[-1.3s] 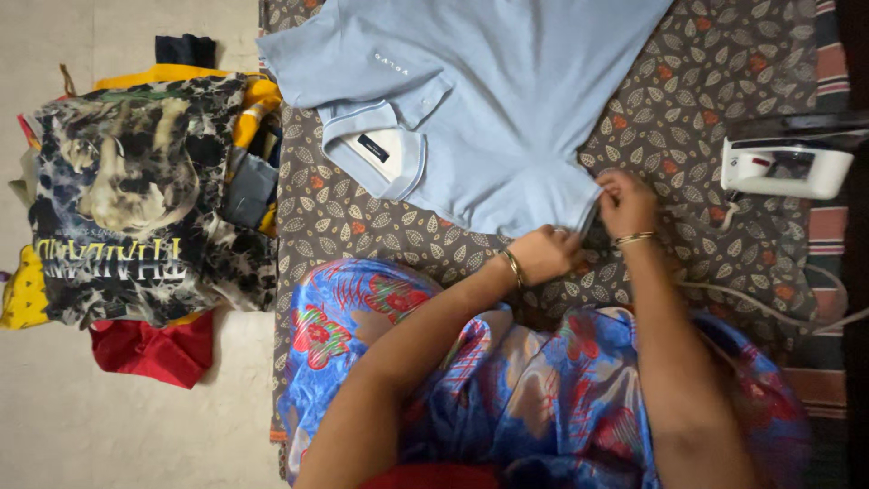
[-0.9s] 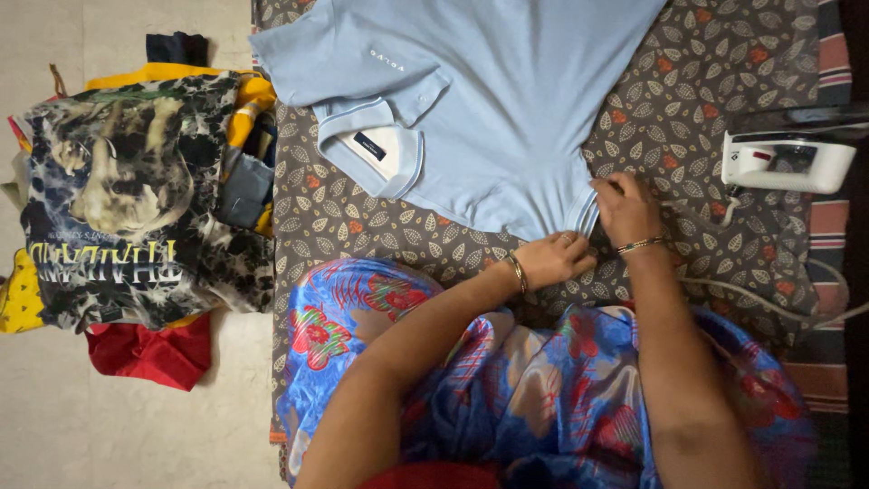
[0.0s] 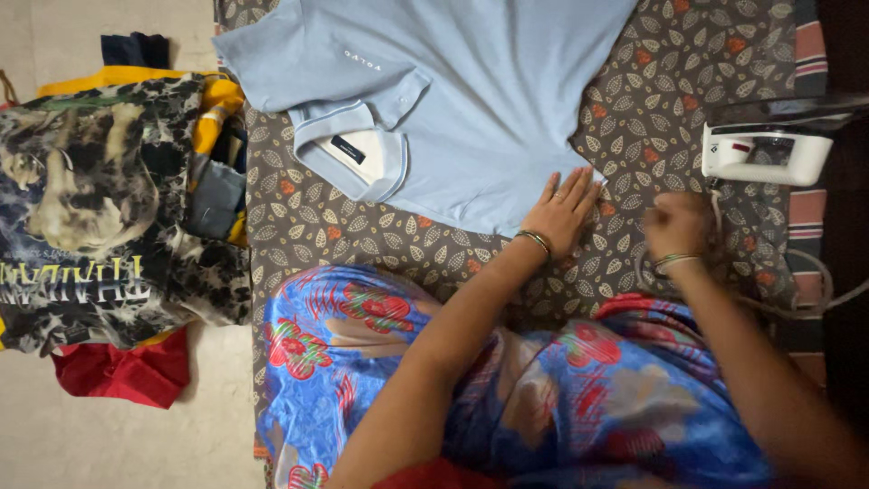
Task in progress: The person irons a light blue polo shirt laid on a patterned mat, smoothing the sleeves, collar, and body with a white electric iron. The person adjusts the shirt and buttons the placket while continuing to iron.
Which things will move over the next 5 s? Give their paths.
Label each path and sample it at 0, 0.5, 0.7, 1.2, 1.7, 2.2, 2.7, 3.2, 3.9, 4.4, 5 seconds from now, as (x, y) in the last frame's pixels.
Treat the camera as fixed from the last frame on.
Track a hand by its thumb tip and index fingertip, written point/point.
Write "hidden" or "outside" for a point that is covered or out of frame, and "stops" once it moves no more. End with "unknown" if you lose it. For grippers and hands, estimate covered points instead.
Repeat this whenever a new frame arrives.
white electric iron: (769, 147) (761, 113) (663, 167) (624, 187) (641, 196) (727, 232) (721, 214) (560, 172) (536, 192) (541, 244) (591, 247)
left hand: (582, 224)/(596, 180) (599, 249)/(597, 194) (598, 251)/(600, 204) (572, 265)/(590, 231) (553, 240)/(566, 212) (582, 204)/(572, 190) (592, 248)/(592, 226) (586, 279)/(590, 252) (582, 297)/(579, 281) (474, 249)/(475, 234) (477, 248)/(490, 202)
right hand: (653, 210)/(656, 191) (730, 160)/(764, 143) (667, 161)/(689, 155) (626, 182)/(640, 163) (637, 180)/(662, 162) (728, 206)/(766, 204) (725, 192)/(756, 192) (594, 149)/(582, 147) (556, 165)/(550, 163) (552, 222)/(558, 223) (608, 215)/(622, 224)

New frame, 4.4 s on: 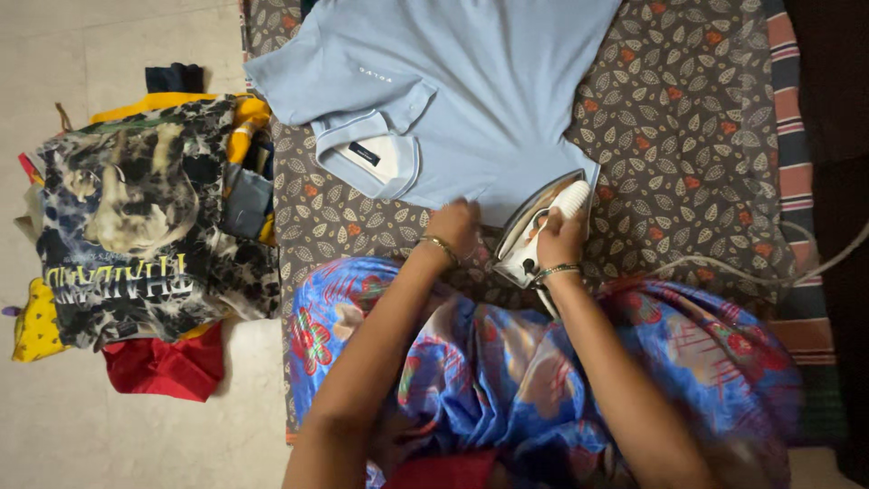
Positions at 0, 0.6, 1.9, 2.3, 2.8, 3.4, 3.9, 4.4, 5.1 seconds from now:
white electric iron: (540, 228) (588, 228) (561, 221) (551, 213) (531, 220) (506, 211) (517, 193) (525, 190) (494, 212)
left hand: (478, 238)/(478, 225) (481, 237)/(491, 192) (435, 198)/(429, 192) (403, 192)/(395, 192) (398, 172)/(397, 183) (449, 200)/(452, 184) (423, 193)/(423, 180) (404, 190)/(415, 177) (414, 194)/(422, 176)
right hand: (550, 209)/(555, 210) (600, 197)/(614, 206) (569, 190)/(594, 191) (558, 179)/(593, 179) (542, 183)/(560, 192) (526, 175)/(525, 186) (543, 157)/(545, 169) (549, 150)/(557, 158) (507, 179)/(518, 192)

